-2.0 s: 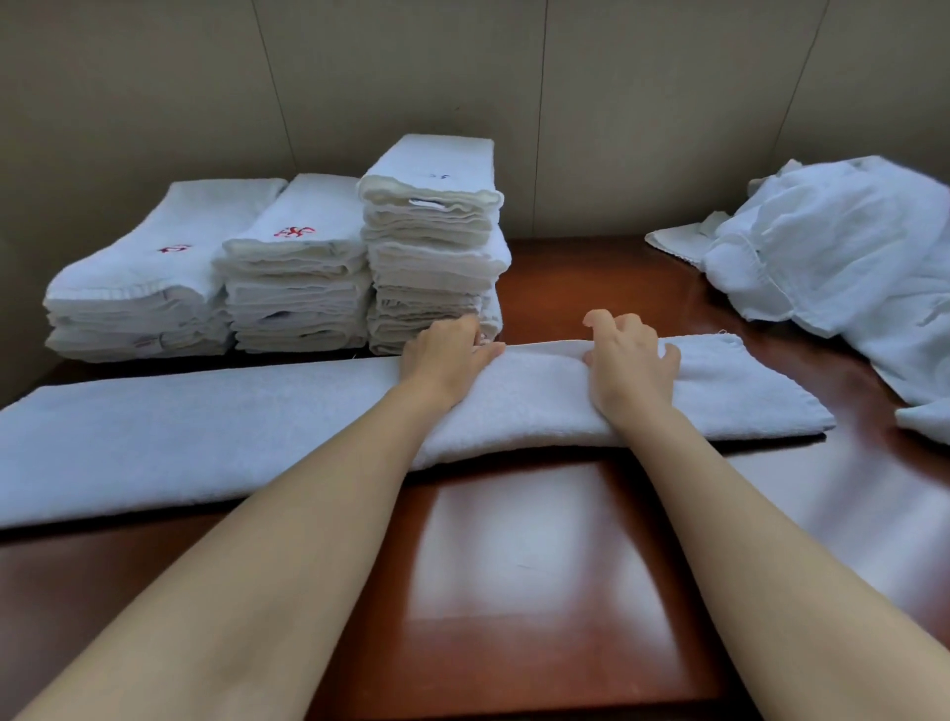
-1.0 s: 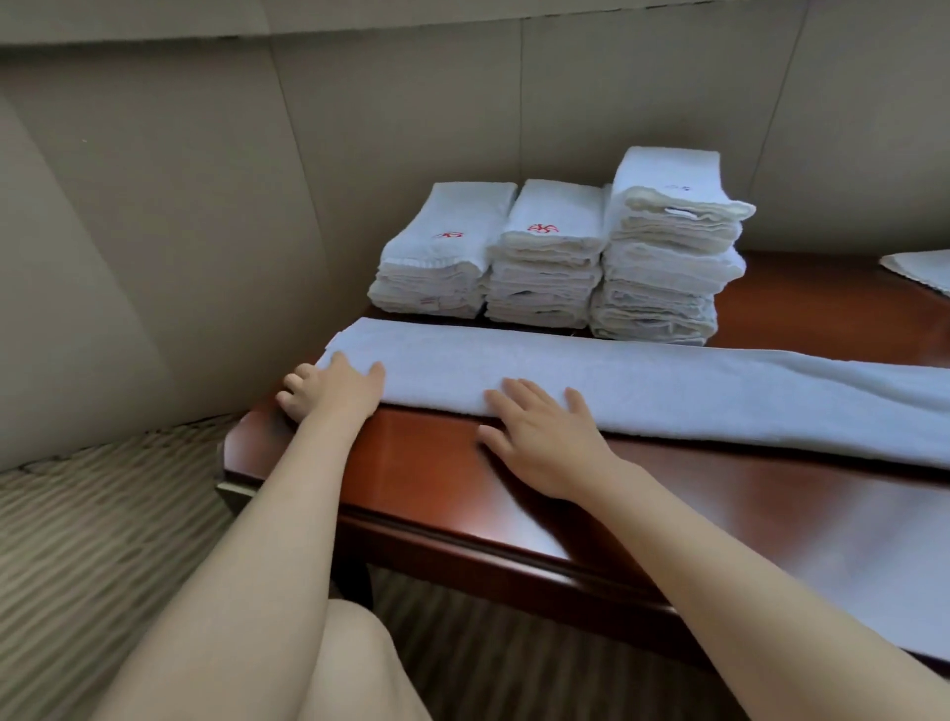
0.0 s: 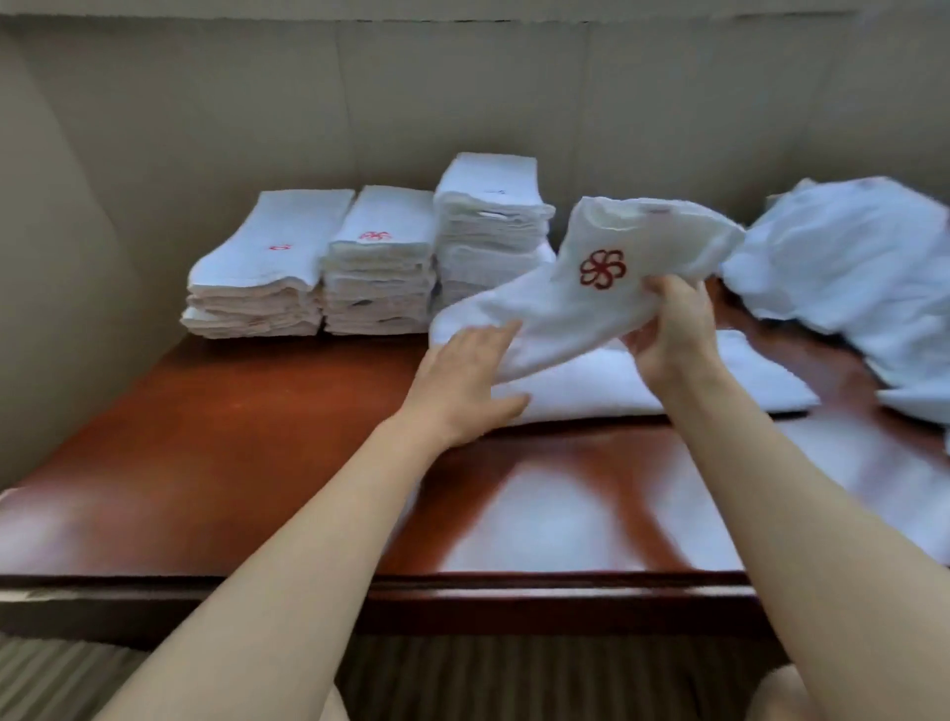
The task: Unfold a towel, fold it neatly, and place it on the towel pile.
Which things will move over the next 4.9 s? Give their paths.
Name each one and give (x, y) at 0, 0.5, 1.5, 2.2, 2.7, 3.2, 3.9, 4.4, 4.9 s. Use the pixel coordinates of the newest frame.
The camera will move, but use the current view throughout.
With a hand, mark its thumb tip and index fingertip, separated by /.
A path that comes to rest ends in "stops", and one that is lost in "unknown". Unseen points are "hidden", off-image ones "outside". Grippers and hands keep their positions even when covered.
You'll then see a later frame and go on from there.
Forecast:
white towel with red flower emblem: (557, 327) (637, 364) (555, 263) (310, 202) (287, 121) (293, 227) (281, 222) stops
left hand: (521, 377)/(514, 303) (473, 379)/(492, 321) (551, 6)/outside (181, 135)/(255, 159) (196, 150)/(207, 153) (242, 223)/(248, 240) (492, 178)/(495, 179) (833, 304)/(810, 296) (821, 333)/(802, 325)
right hand: (628, 284)/(639, 246) (806, 348)/(817, 327) (660, 162)/(702, 142) outside outside (283, 218)/(294, 229) (554, 194)/(527, 205) (924, 355)/(928, 305) (879, 351)/(894, 306)

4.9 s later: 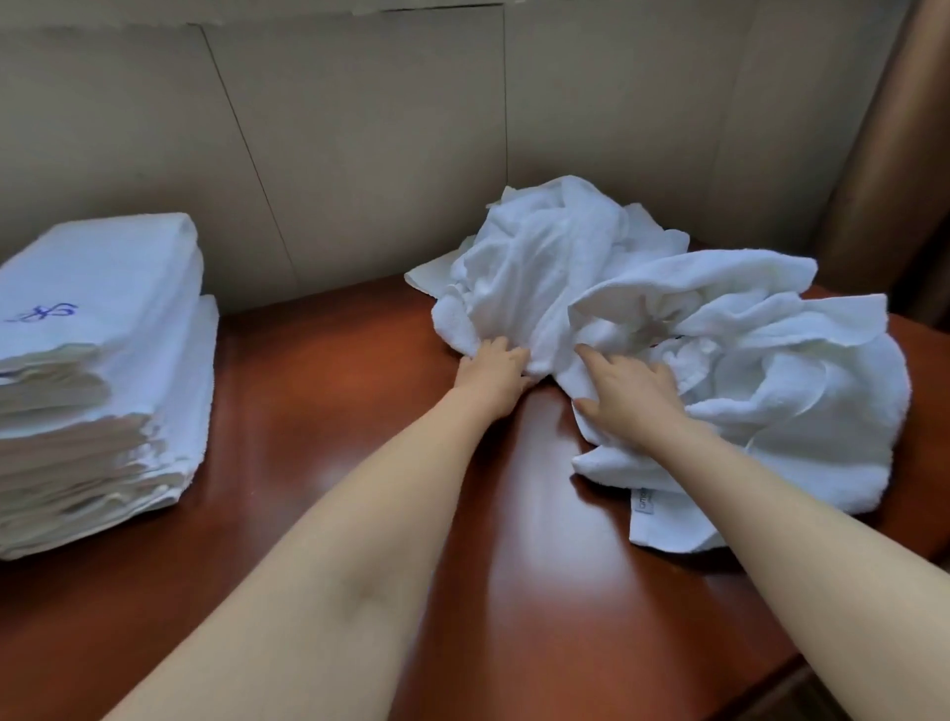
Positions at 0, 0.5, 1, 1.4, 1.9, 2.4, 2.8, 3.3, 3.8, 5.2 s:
white towel with purple emblem: (534, 275) (520, 336) (346, 539) (127, 674) (141, 644) outside (55, 702) outside outside (196, 713)
left hand: (531, 374)/(519, 363) (387, 497)/(366, 517) outside outside outside outside outside outside outside (445, 552)/(424, 475)
right hand: (576, 391)/(581, 335) (504, 399)/(491, 372) outside outside outside outside outside outside (395, 563)/(467, 527) (521, 549)/(512, 521)

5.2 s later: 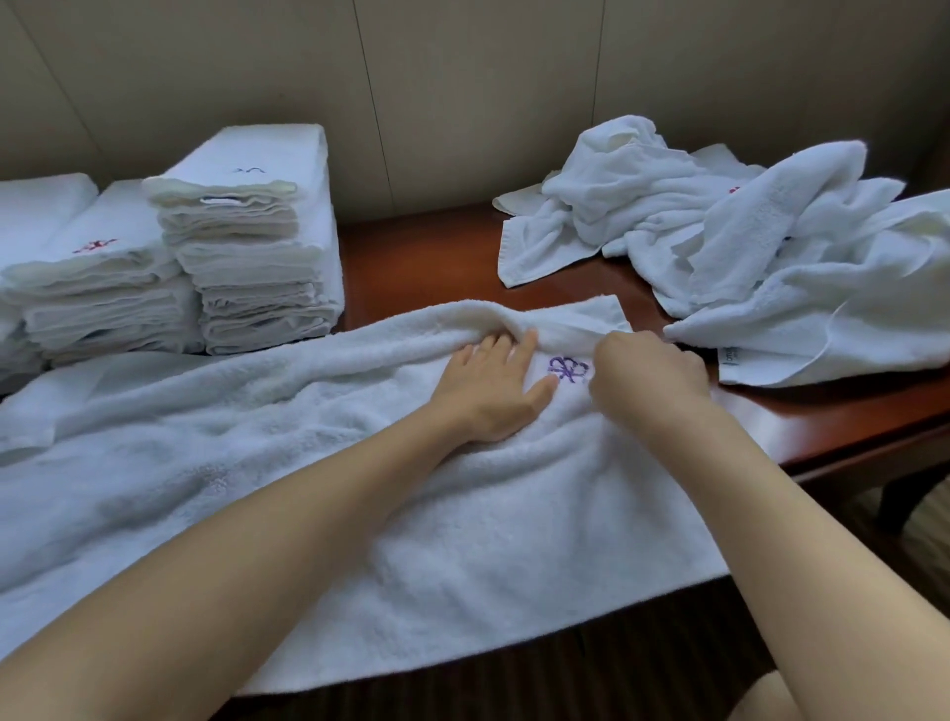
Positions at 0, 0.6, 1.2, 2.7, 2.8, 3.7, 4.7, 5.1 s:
white towel with purple emblem: (334, 498) (358, 486) (319, 499) (227, 513) (224, 521) (295, 496) (257, 474) (218, 511)
left hand: (551, 372)/(531, 323) (549, 345)/(547, 320) (59, 406)/(73, 386) outside outside outside outside outside
right hand: (620, 362)/(609, 351) (573, 353)/(559, 330) (315, 425)/(277, 424) (1, 511)/(21, 517) outside/(7, 525) (132, 441)/(169, 396) (211, 321)/(220, 317) (191, 340)/(191, 329)

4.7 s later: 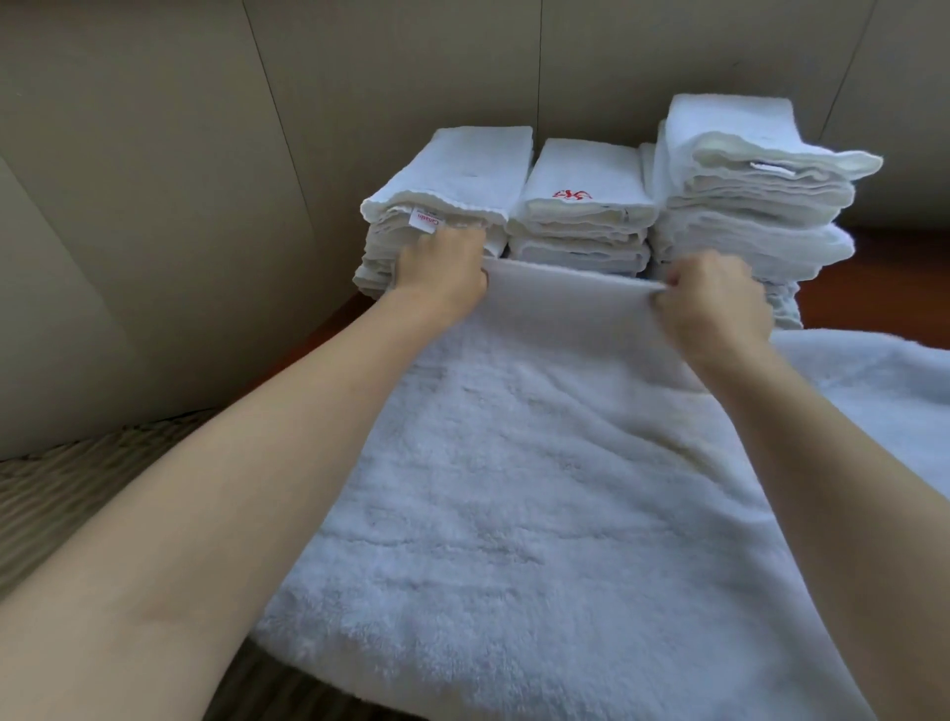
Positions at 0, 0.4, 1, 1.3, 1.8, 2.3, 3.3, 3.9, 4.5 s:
white towel with purple emblem: (668, 483) (718, 536) (753, 593) (716, 556) (830, 536) (916, 564) outside (868, 553) (818, 559)
left hand: (467, 262)/(467, 255) (390, 301)/(404, 287) (765, 519)/(763, 425) outside/(925, 410) outside outside outside outside outside
right hand: (673, 301)/(673, 297) (749, 328)/(753, 315) outside outside outside outside outside outside outside

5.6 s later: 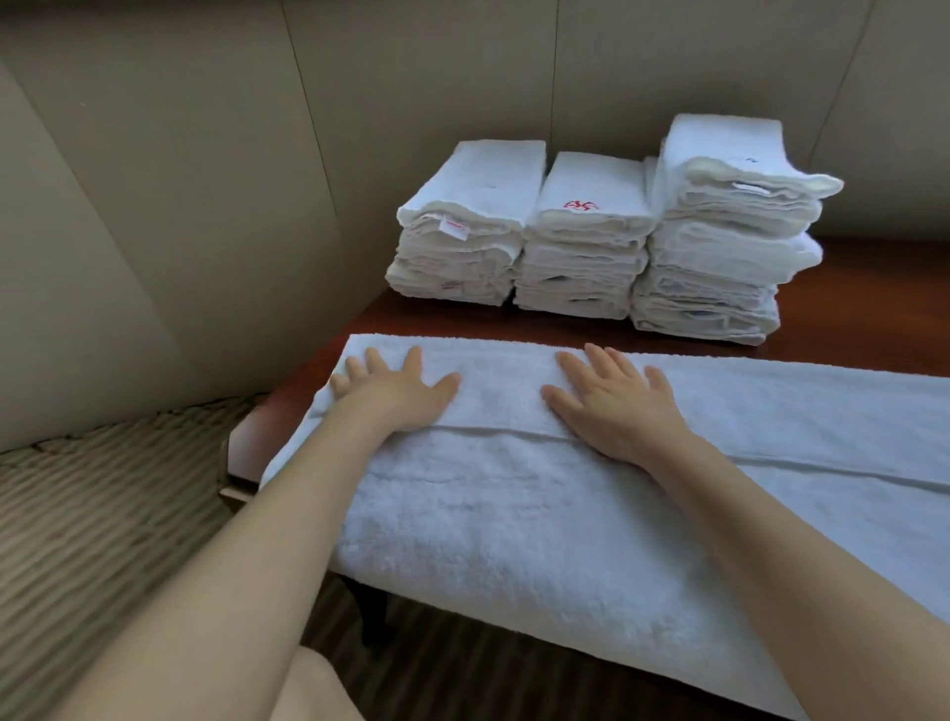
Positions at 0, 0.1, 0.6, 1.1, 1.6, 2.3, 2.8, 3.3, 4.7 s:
white towel with purple emblem: (675, 498) (670, 485) (670, 466) (686, 473) (661, 472) (708, 481) (718, 477) (692, 475) (624, 385)
left hand: (461, 378)/(419, 353) (463, 356)/(426, 328) (461, 337)/(437, 308) (531, 410)/(545, 412) (594, 389)/(621, 362) (832, 443)/(839, 436) (691, 406)/(678, 367) (416, 403)/(424, 392) (427, 312)/(422, 279)
right hand: (550, 386)/(556, 353) (549, 370)/(559, 337) (542, 369)/(550, 317) (652, 405)/(643, 411) (720, 410)/(689, 391) outside/(928, 456) (778, 472)/(736, 434) (453, 552)/(447, 485) (631, 336)/(622, 329)

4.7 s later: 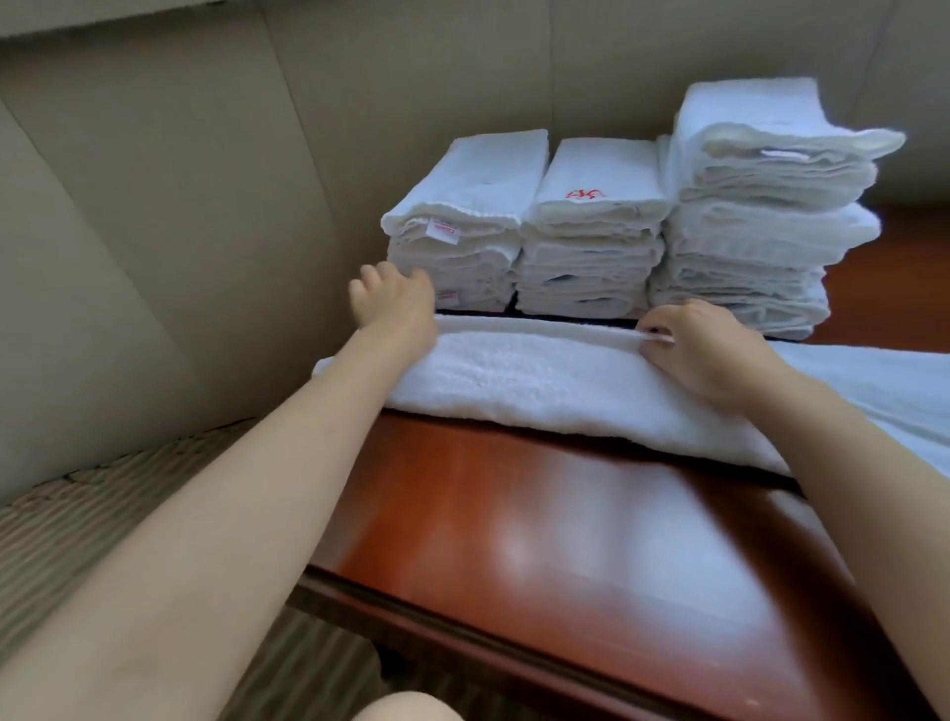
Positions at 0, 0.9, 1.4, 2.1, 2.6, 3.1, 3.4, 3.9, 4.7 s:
white towel with purple emblem: (646, 394) (766, 399) (738, 394) (703, 392) (674, 391) (664, 391) (714, 397) outside outside
left hand: (420, 326)/(413, 290) (926, 347)/(880, 363) (861, 341)/(838, 326) (481, 337)/(458, 315) (346, 355)/(317, 363) (335, 339)/(309, 312) (508, 194)/(453, 133) (812, 384)/(769, 291) (766, 436)/(789, 357)
right hand: (650, 337)/(641, 330) outside outside (555, 377)/(540, 372) (473, 397)/(479, 380) (427, 420)/(446, 356) (434, 315)/(499, 261) outside outside

